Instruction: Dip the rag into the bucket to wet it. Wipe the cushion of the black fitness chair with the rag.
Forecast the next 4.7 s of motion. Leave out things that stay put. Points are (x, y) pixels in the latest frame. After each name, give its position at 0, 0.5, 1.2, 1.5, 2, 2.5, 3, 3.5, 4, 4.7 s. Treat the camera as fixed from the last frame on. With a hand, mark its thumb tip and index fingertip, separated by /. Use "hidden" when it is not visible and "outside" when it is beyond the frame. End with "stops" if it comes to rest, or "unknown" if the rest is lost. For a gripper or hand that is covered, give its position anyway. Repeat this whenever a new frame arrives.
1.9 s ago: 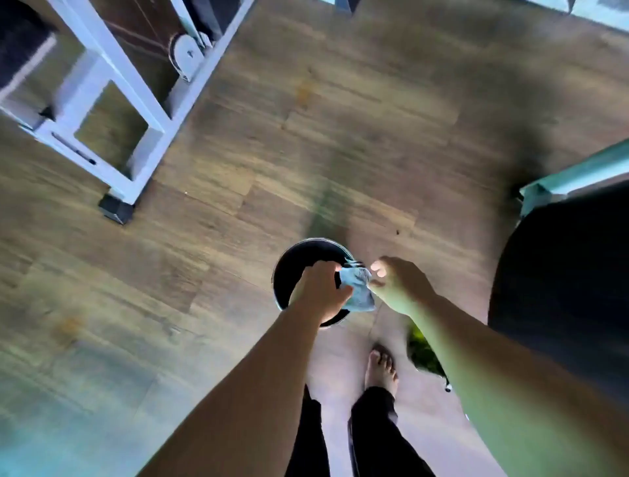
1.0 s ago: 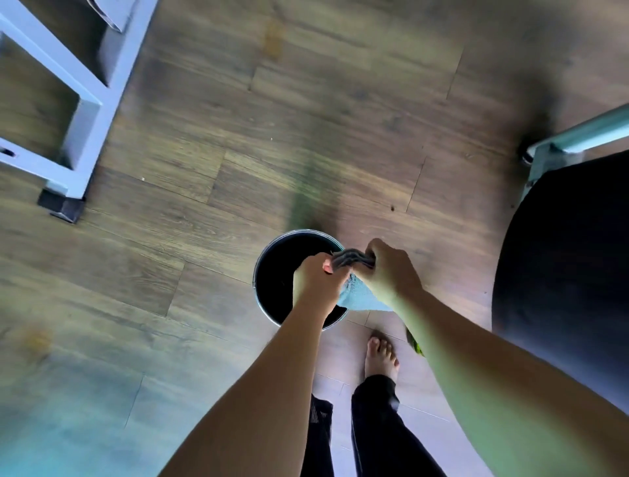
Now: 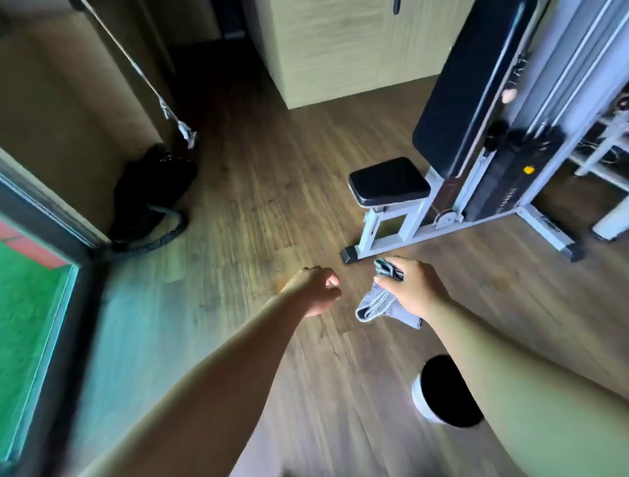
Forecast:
gray cloth rag: (383, 298) (219, 236) (245, 138) (293, 130) (356, 153) (374, 173) (374, 182) (389, 183) (399, 180) (393, 180)
left hand: (329, 291)/(329, 283) (173, 230)/(178, 225) (226, 141)/(230, 140) (274, 130)/(282, 129) (360, 144)/(355, 146) (381, 166)/(387, 165) (377, 171)/(389, 167) stops
right hand: (369, 278)/(374, 276) (212, 220)/(214, 213) (244, 122)/(250, 123) (296, 117)/(304, 118) (368, 148)/(370, 151) (373, 179)/(381, 177) (372, 177)/(389, 176) (386, 178)/(402, 178) (399, 173)/(414, 172) (388, 173)/(404, 174)

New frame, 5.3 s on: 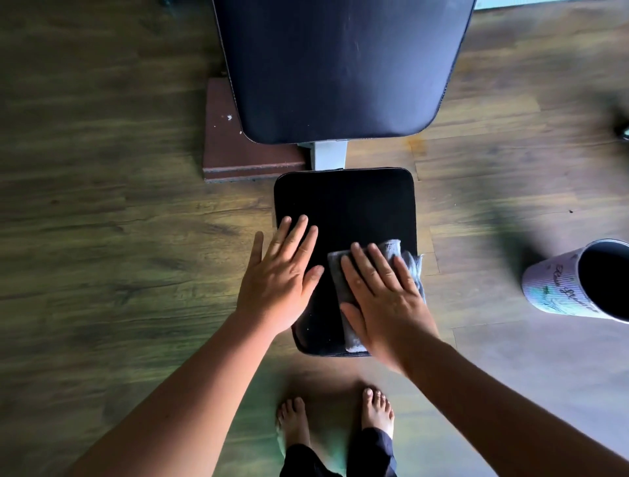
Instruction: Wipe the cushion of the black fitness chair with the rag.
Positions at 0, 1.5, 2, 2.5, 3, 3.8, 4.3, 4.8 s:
gray cloth rag: (371, 295) (311, 245) (319, 300) (323, 309) (349, 321) (379, 201) (332, 200) (314, 225)
left hand: (315, 265)/(307, 228) (279, 279)/(271, 241) (280, 299)/(274, 259) (282, 311)/(275, 267) (283, 317)/(276, 272) stops
right hand: (348, 303)/(352, 259) (283, 248)/(289, 208) (290, 310)/(301, 264) (296, 320)/(301, 274) (327, 332)/(327, 284) (346, 200)/(362, 164) (298, 210)/(307, 172) (281, 232)/(284, 195)

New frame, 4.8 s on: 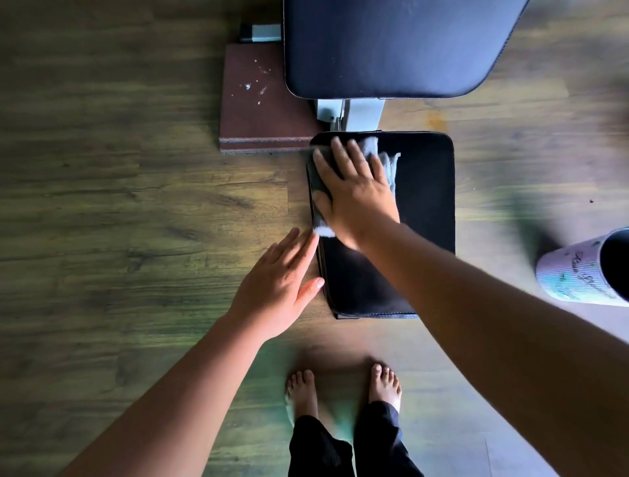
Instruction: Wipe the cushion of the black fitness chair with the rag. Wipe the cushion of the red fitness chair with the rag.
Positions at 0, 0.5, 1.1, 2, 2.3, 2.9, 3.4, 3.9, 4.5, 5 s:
gray cloth rag: (352, 186) (400, 225) (425, 268) hidden hidden hidden hidden hidden outside outside
left hand: (318, 276)/(311, 233) (318, 276)/(311, 232) (374, 271)/(375, 211) unknown
right hand: (319, 191)/(322, 153) (360, 236)/(372, 194) (445, 268)/(441, 233) unknown

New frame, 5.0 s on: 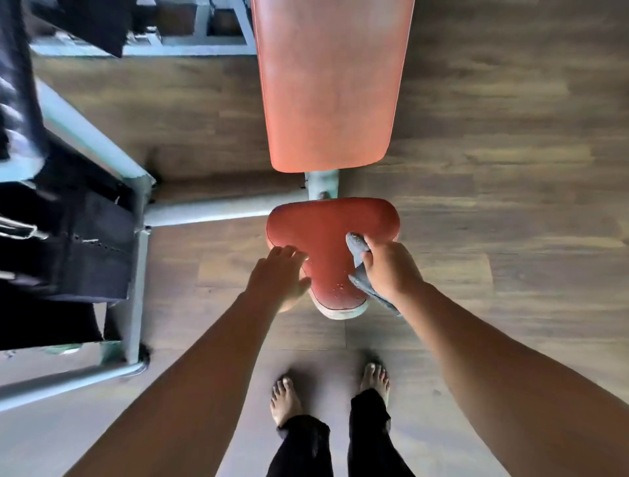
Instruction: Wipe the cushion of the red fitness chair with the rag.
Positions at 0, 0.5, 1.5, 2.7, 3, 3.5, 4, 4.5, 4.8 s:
gray cloth rag: (364, 272) (348, 255) (349, 260) (374, 219) (351, 229) (337, 215) (310, 218) (292, 235) (294, 228)
left hand: (311, 276)/(306, 252) (312, 272)/(301, 247) (309, 267)/(300, 243) (304, 258)/(294, 234) (299, 256)/(288, 232) (292, 251)/(279, 226) (279, 252)/(262, 228) (282, 257)/(259, 235) (287, 261)/(260, 239)
right hand: (367, 249)/(364, 244) (326, 256)/(331, 235) (336, 253)/(338, 230) (353, 216)/(361, 197) (333, 232)/(333, 212) (315, 215)/(321, 195) (287, 218)/(288, 197) (281, 242)/(269, 226) (281, 237)/(268, 221)

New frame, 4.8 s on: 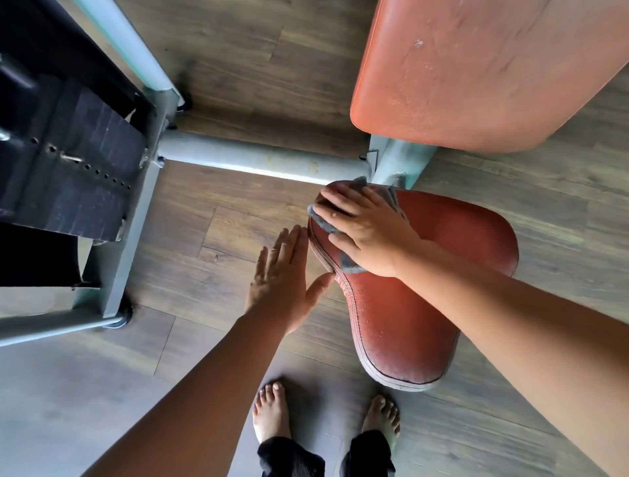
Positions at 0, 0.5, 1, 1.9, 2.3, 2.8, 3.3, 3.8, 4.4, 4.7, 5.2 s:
gray cloth rag: (354, 223) (362, 261) (378, 255) (404, 282) (432, 285) (450, 265) (441, 232) (367, 226) (454, 246) (410, 311) (405, 301)
left hand: (331, 272)/(299, 224) (344, 290)/(306, 243) (348, 308)/(321, 263) (355, 334)/(343, 284) stops
right hand: (331, 232)/(318, 202) (341, 265)/(324, 232) (349, 255)/(347, 220) (369, 289)/(370, 253) (394, 287)/(399, 250) (424, 268)/(421, 234) (414, 221)/(421, 193) (332, 216)/(341, 183) (421, 234)/(432, 204) (379, 303)/(376, 264) (373, 302)/(376, 264)

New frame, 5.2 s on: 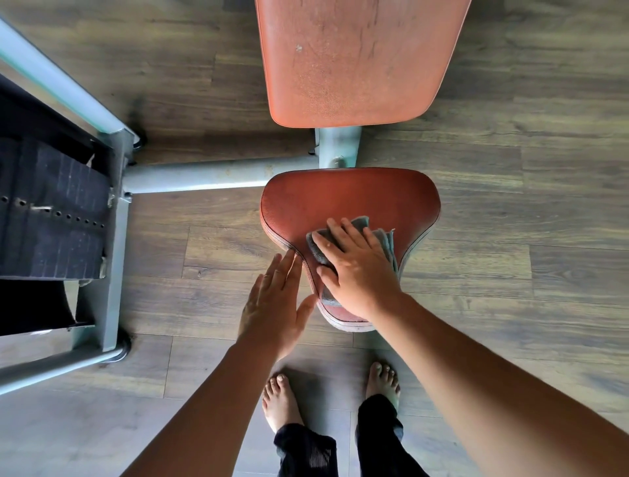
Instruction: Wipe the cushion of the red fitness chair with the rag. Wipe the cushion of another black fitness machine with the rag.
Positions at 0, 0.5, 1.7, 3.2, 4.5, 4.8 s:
gray cloth rag: (350, 258) (391, 289) hidden outside outside outside
left hand: (313, 293)/(296, 253) (329, 283)/(318, 233) unknown
right hand: (323, 265)/(321, 234) (396, 264)/(382, 236) unknown

